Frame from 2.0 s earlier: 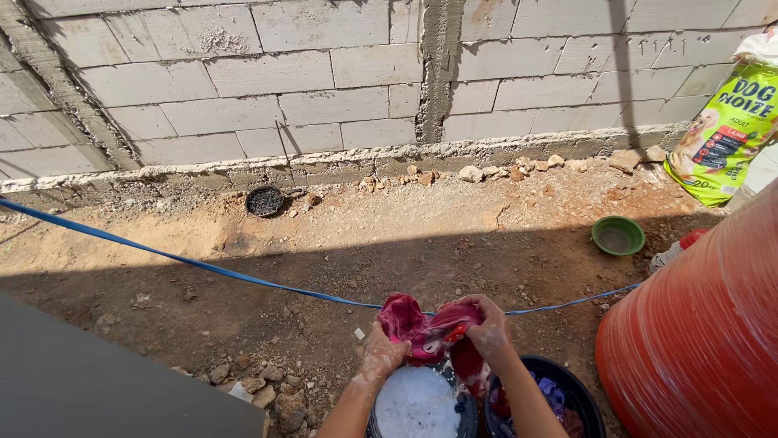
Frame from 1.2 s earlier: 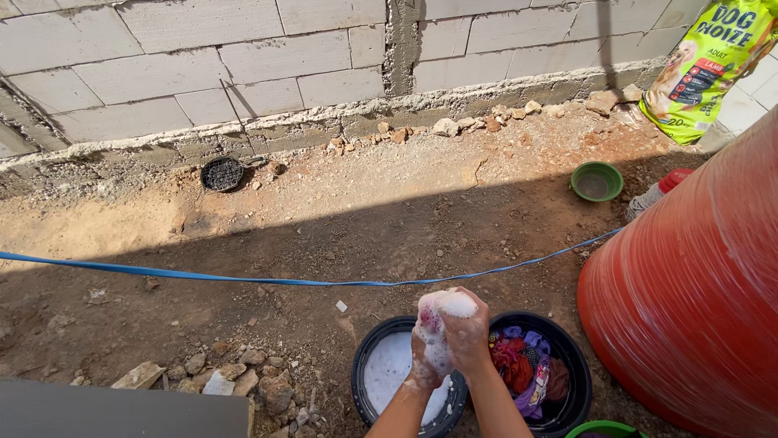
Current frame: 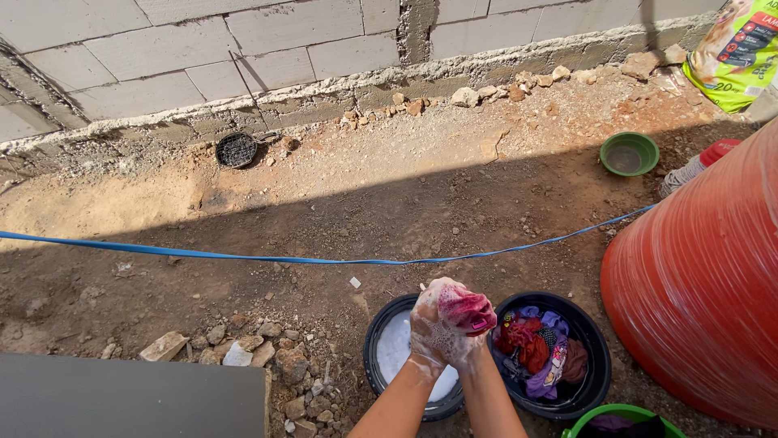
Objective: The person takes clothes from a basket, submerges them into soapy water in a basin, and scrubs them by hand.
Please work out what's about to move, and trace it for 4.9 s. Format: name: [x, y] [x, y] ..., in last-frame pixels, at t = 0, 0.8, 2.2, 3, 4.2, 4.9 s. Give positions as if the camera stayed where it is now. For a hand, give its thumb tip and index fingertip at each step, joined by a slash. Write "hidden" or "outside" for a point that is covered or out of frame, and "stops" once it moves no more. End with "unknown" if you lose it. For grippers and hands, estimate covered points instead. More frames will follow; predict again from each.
dark pink garment: [466, 311] [468, 298] [440, 309] [432, 289] [474, 327] [563, 347]
left hand: [493, 335]/[474, 284] [482, 311]/[462, 280] [447, 301]/[437, 301] [413, 254]/[407, 260] [442, 262]/[441, 246] [545, 334]/[534, 315]
right hand: [483, 287]/[454, 275] [462, 285]/[444, 291] [449, 296]/[433, 299] [463, 266]/[459, 250] [489, 315]/[485, 300] [551, 304]/[549, 288]

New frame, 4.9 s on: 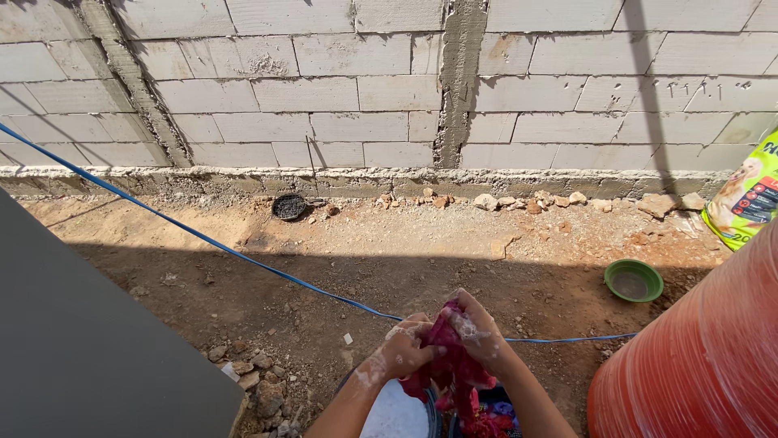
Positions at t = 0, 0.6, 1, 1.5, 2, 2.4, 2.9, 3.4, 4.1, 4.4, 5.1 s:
dark pink garment: [450, 359] [443, 339] [436, 352] [436, 363] [431, 328] [431, 348] [421, 401] [433, 395] [416, 357] [403, 356] [379, 345]
left hand: [441, 349]/[440, 336] [422, 300]/[439, 318] [419, 307]/[433, 320] [433, 297]/[438, 311] [414, 318]/[417, 305] [408, 295]/[423, 307] [413, 313]/[424, 327] [442, 356]/[444, 338] [407, 301]/[419, 313] [404, 301]/[412, 310] [402, 302]/[401, 304]
right hand: [440, 318]/[447, 311] [444, 340]/[457, 342] [435, 329]/[440, 323] [440, 286]/[439, 298] [451, 296]/[447, 294] [422, 296]/[429, 303] [425, 333]/[427, 330] [434, 371]/[432, 354] [420, 299]/[423, 314] [420, 303]/[420, 318] [402, 335]/[407, 324]

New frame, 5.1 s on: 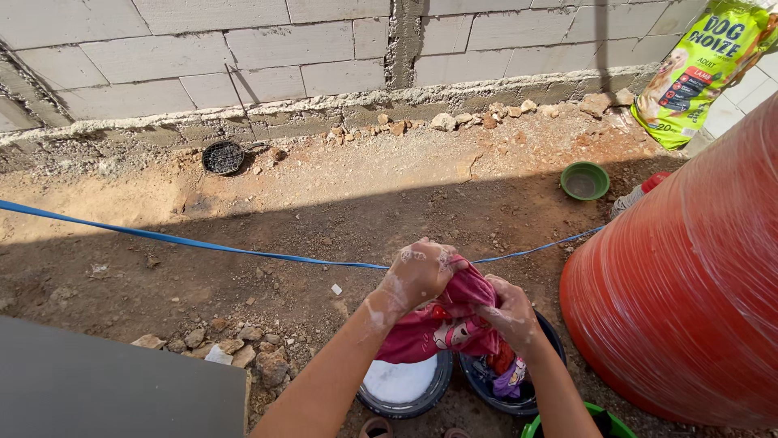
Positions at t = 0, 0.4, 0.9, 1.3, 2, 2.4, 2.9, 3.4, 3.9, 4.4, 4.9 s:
dark pink garment: [444, 319] [460, 289] [437, 307] [429, 320] [464, 292] [452, 352] [436, 315] [435, 286] [435, 308] [443, 299] [449, 306]
left hand: [466, 270]/[459, 270] [432, 236]/[444, 245] [436, 250]/[447, 270] [435, 255]/[440, 275] [448, 305]/[452, 284] [449, 280]/[457, 291] [453, 286]/[459, 288] [428, 256]/[438, 267] [428, 261]/[439, 272] [441, 295]/[438, 280] [430, 270]/[443, 287]
right hand: [467, 303]/[462, 288] [467, 270]/[477, 267] [441, 279]/[443, 290] [449, 267]/[447, 278] [491, 261]/[489, 247] [457, 274]/[460, 289] [459, 309]/[446, 279] [429, 289]/[449, 290] [447, 261]/[450, 273] [462, 302]/[462, 283] [448, 265]/[451, 277]

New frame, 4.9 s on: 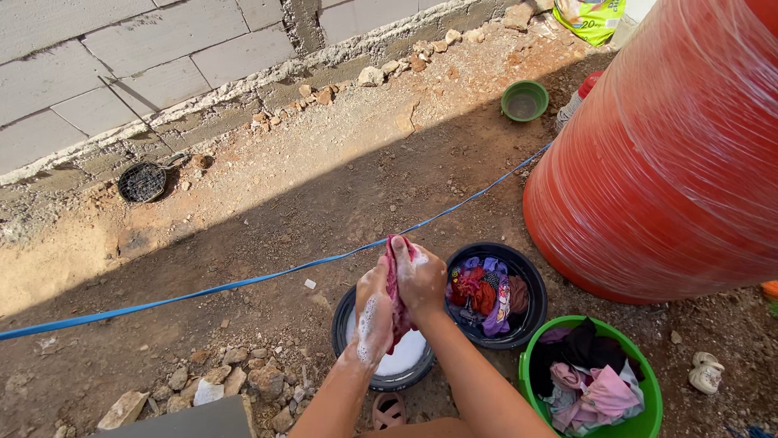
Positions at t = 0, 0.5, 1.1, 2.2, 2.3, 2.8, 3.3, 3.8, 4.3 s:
dark pink garment: [396, 292] [398, 313] [381, 282] [387, 311] [374, 319] [358, 294] [391, 298] [384, 311] [374, 276]
left hand: [369, 259]/[387, 272] [378, 251]/[395, 269] [358, 246]/[363, 251] [397, 290]/[390, 291] [399, 290]/[383, 276] [333, 245]/[356, 254] [368, 265]/[384, 266] [364, 300]/[362, 302] [374, 256]/[393, 261]
right hand: [381, 253]/[389, 263] [385, 260]/[394, 237] [369, 282]/[382, 267] [395, 294]/[385, 256] [382, 312]/[370, 272] [351, 302]/[372, 296] [382, 255]/[389, 252] [395, 288]/[395, 279] [373, 257]/[378, 268]

